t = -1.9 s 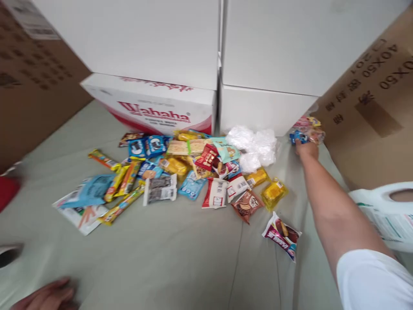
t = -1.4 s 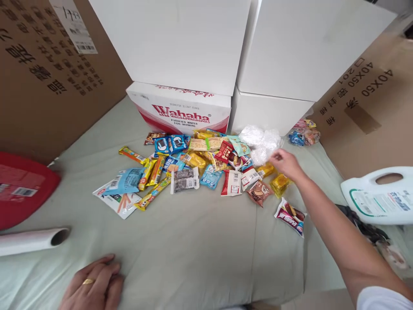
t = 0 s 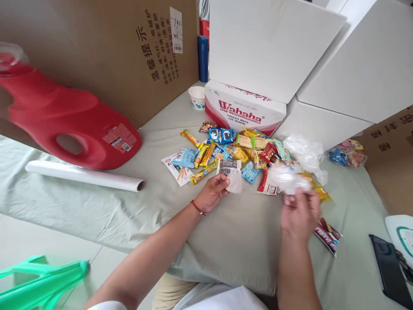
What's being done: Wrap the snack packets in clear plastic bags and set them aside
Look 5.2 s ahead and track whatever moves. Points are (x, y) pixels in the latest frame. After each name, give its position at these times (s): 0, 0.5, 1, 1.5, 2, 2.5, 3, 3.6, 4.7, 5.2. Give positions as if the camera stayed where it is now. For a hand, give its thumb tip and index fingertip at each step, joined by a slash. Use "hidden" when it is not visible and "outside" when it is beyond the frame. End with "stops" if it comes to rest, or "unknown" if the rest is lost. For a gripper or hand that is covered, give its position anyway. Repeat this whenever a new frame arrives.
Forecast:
clear plastic sheet: (233, 180) (236, 186) (237, 187) (238, 186) (228, 192) (230, 189) (241, 195) (236, 203) (241, 204) (233, 201)
crumpled clear plastic wad: (287, 180) (305, 151) stops
left hand: (230, 179)/(225, 182) (232, 186)/(226, 183) (239, 195)/(234, 192) (227, 180)/(223, 181) (231, 186)/(230, 186) (224, 177)/(222, 180) (236, 194)/(229, 186) (228, 180)/(223, 190) (233, 187)/(228, 189) (225, 179)/(221, 179)
right hand: (294, 187)/(299, 190) (313, 151)/(314, 150) (237, 184)/(238, 188) (254, 191)/(256, 193) (239, 194)/(231, 190) (252, 214)/(244, 212) (248, 189)/(249, 187) (251, 194)/(250, 195) (256, 187)/(258, 185) (252, 191)/(252, 194)

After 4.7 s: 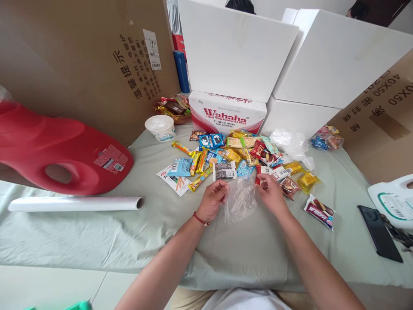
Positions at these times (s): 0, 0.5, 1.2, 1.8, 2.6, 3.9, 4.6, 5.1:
clear plastic sheet: (241, 199) (234, 197) (252, 208) (242, 213) (253, 216) (249, 217) (250, 207) (253, 210)
left hand: (231, 185)/(227, 189) (223, 180)/(219, 181) (229, 183)/(223, 184) (235, 204)/(230, 208) (234, 192)/(228, 197) (222, 215)/(233, 219) (216, 215)/(222, 219) (221, 210)/(212, 223)
right hand: (253, 182)/(254, 181) (249, 186)/(250, 190) (288, 192)/(289, 194) (249, 205)/(250, 206) (263, 219)/(263, 219) (258, 218)/(243, 211) (288, 212)/(282, 214) (302, 196)/(295, 200)

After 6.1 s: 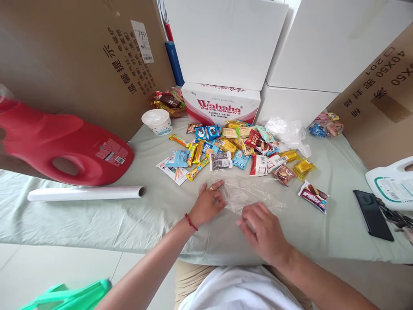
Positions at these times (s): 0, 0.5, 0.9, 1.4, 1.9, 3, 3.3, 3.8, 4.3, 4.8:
clear plastic sheet: (247, 198) (231, 198) (236, 198) (234, 208) (236, 212) (238, 208) (238, 210) (244, 208) (240, 214) (250, 211)
left hand: (225, 202)/(221, 206) (215, 195)/(220, 195) (205, 199)/(212, 197) (248, 185)/(242, 174) (203, 177)/(203, 178) (213, 183)/(205, 175) (221, 191)/(223, 186) (233, 184)/(235, 174) (214, 199)/(215, 197) (214, 186)/(234, 183)
right hand: (237, 221)/(239, 222) (237, 202)/(234, 205) (235, 231)/(228, 230) (231, 240)/(223, 235) (260, 242)/(254, 243) (261, 164)/(260, 164) (264, 162)/(263, 163) (285, 185)/(281, 183) (249, 265)/(237, 239) (232, 261)/(235, 255)

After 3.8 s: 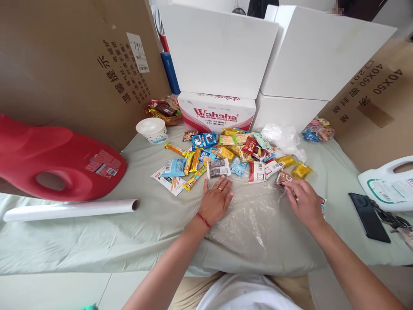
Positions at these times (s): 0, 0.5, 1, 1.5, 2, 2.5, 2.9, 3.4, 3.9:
clear plastic sheet: (245, 218) (241, 225) (253, 223) (238, 221) (244, 222) (242, 227) (242, 227) (234, 228) (234, 228)
left hand: (232, 192)/(234, 182) (214, 210)/(214, 206) (213, 195)/(234, 191) (207, 181)/(211, 173) (233, 205)/(240, 201) (220, 194)/(220, 186) (221, 196)/(219, 183) (217, 196)/(214, 182) (216, 196)/(214, 183)
right hand: (285, 191)/(280, 189) (252, 279)/(239, 251) (235, 277)/(237, 269) (213, 253)/(208, 247) (212, 247)/(206, 248) (252, 224)/(241, 218) (249, 196)/(247, 182) (249, 144)/(245, 142) (244, 138)/(243, 126)

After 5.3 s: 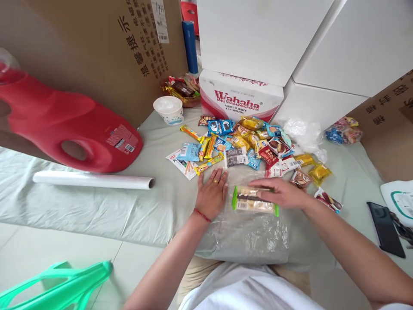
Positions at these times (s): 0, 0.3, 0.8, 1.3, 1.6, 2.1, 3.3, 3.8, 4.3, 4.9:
clear plastic sheet: (248, 220) (248, 220) (248, 220) (248, 220) (248, 220) (250, 214) (249, 193) (242, 191) (246, 202) (237, 203)
cracker packet with green ends: (256, 201) (249, 202) (249, 199) (243, 199) (246, 200) (246, 200) (249, 200) (249, 200) (240, 203) (237, 203)
left hand: (226, 183)/(228, 172) (226, 183)/(227, 171) (226, 183)/(227, 171) (225, 181)/(225, 170) (220, 179)/(220, 169) (210, 225)/(223, 213) (242, 200)/(250, 196) (240, 197)/(243, 196) (217, 192)/(207, 177) (203, 196)/(206, 199)
right hand: (257, 190)/(246, 183) (244, 209)/(240, 191) (250, 207)/(243, 190) (244, 208)/(239, 190) (262, 235)/(256, 222) (271, 244)/(264, 243) (246, 173)/(244, 166) (249, 187)/(249, 188) (245, 209)/(234, 199) (243, 214)/(231, 202)

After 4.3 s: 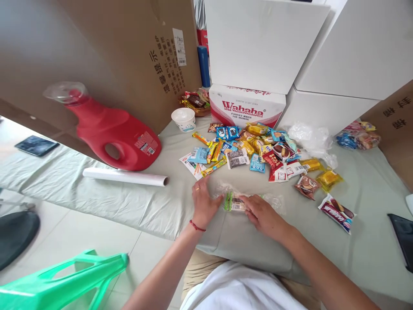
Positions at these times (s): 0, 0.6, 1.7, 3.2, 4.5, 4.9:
clear plastic sheet: (247, 201) (238, 201) (258, 199) (255, 192) (367, 151) (368, 150)
cracker packet with green ends: (242, 203) (239, 203) (248, 202) (254, 193) (367, 151) (368, 150)
left hand: (222, 193)/(213, 178) (209, 194)/(212, 197) (238, 202)/(244, 198) (253, 207)/(257, 202) unknown
right hand: (248, 210)/(237, 199) (246, 214)/(234, 201) (268, 195)/(267, 188) (260, 199)/(250, 204) (374, 144)/(367, 149) (338, 156)/(341, 157)

